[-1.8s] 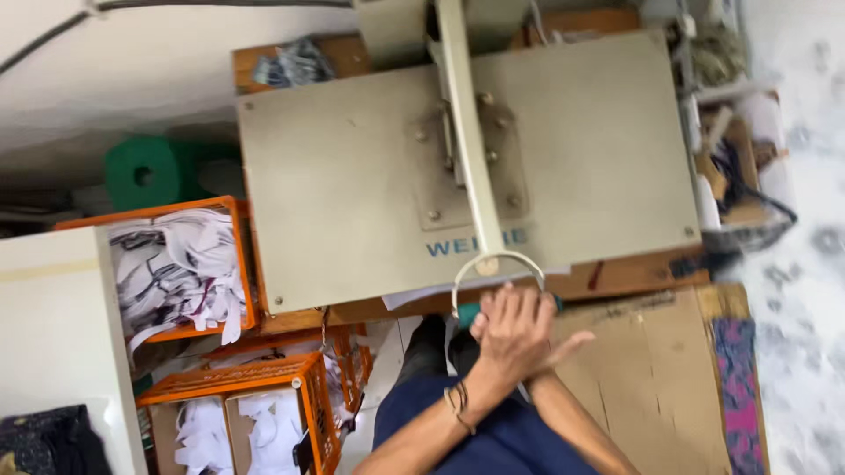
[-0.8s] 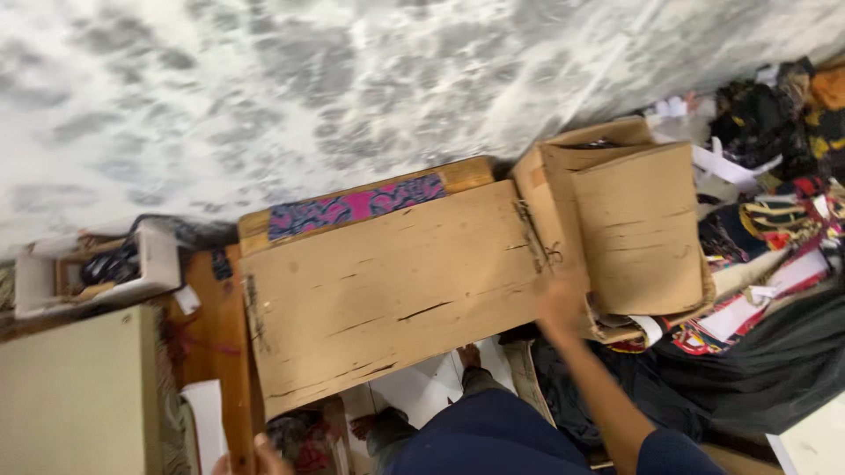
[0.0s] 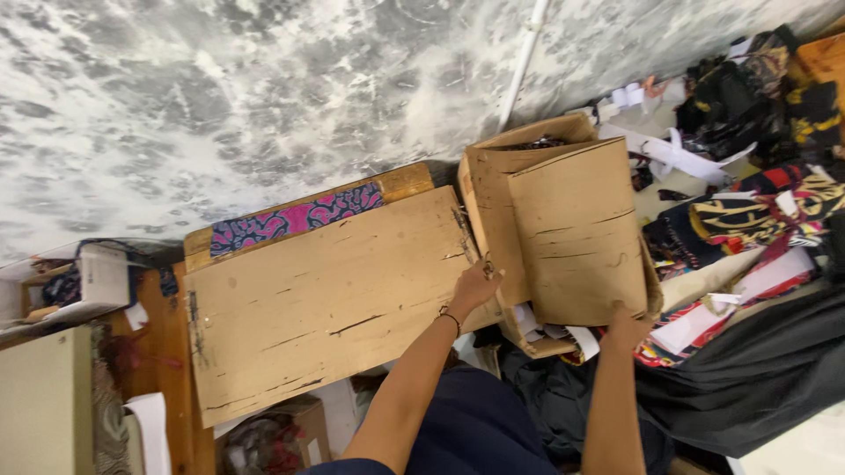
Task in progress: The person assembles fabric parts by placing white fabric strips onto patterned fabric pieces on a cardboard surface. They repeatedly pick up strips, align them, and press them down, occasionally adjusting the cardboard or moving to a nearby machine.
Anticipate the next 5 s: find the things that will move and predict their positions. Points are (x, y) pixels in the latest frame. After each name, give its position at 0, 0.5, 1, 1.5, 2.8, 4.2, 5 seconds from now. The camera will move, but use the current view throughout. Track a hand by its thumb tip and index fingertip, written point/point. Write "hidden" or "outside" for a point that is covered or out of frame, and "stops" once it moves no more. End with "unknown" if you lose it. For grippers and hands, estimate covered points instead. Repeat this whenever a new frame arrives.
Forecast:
brown cardboard sheet: (568, 235) (565, 230) (480, 265) (297, 355) (267, 329) (299, 312) (299, 312)
pink and navy patterned fabric piece: (298, 218) (298, 218) (298, 218) (298, 218) (298, 218) (287, 247) (297, 245)
left hand: (501, 276)/(485, 270) (504, 254)/(502, 251) (305, 378)/(306, 374) (184, 466)/outside (210, 407)/(199, 411) (201, 256)/(199, 265) (225, 265)/(215, 256)
right hand: (616, 296)/(647, 288) (641, 284)/(643, 273) (623, 292)/(621, 289) (449, 350)/(454, 358) (249, 286)/(247, 285) (209, 263)/(207, 259) (237, 259)/(229, 253)

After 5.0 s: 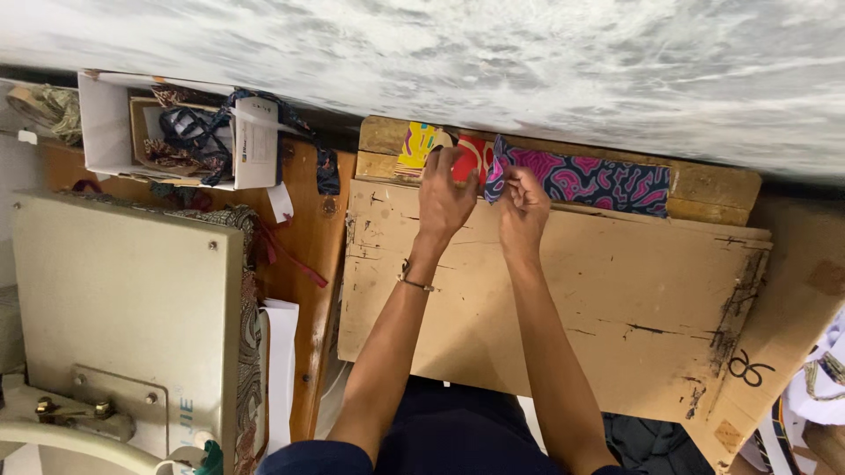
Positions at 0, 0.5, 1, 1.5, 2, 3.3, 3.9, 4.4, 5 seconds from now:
pink and navy patterned fabric piece: (578, 181) (597, 198) (598, 200) (562, 221) (498, 221) (503, 185) stops
red, black and cream patterned fabric piece: (467, 156) (478, 165) (536, 170) (536, 170) (536, 170) (536, 164) (600, 227) (578, 266) (616, 271)
left hand: (470, 176)/(459, 150) (423, 169)/(404, 131) (526, 179)/(525, 173) (458, 215)/(455, 211) (376, 206)/(366, 199) (437, 159)/(429, 154) (442, 236)/(449, 223) (464, 264)/(472, 246) (347, 346)/(328, 344)
right hand: (503, 186)/(500, 176) (546, 202)/(547, 196) (521, 216)/(516, 217) (672, 207)/(665, 188) (625, 234)/(634, 232) (467, 164)/(448, 170) (747, 213)/(754, 203) (703, 282)/(711, 271) (726, 279)/(745, 265)

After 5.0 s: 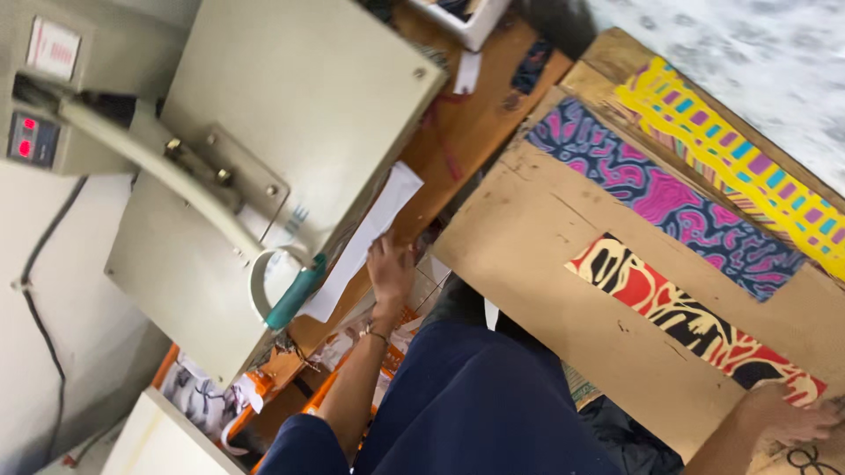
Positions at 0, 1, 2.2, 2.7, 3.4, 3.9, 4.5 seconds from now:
white fabric strip: hidden hidden (621, 304) (675, 199) (666, 182) (675, 191) (686, 200)
left hand: (414, 248)/(398, 236) (383, 253)/(374, 236) (522, 304)/(517, 289) (575, 113)/(569, 93) (552, 95)/(546, 81) (577, 99)/(565, 84) (587, 267)/(573, 242)
right hand: (793, 389)/(819, 388) (339, 334)/(333, 313) (740, 309)/(792, 284) (785, 279)/(802, 281) (777, 264)/(798, 264) (786, 277)/(807, 281) (746, 328)/(764, 324)

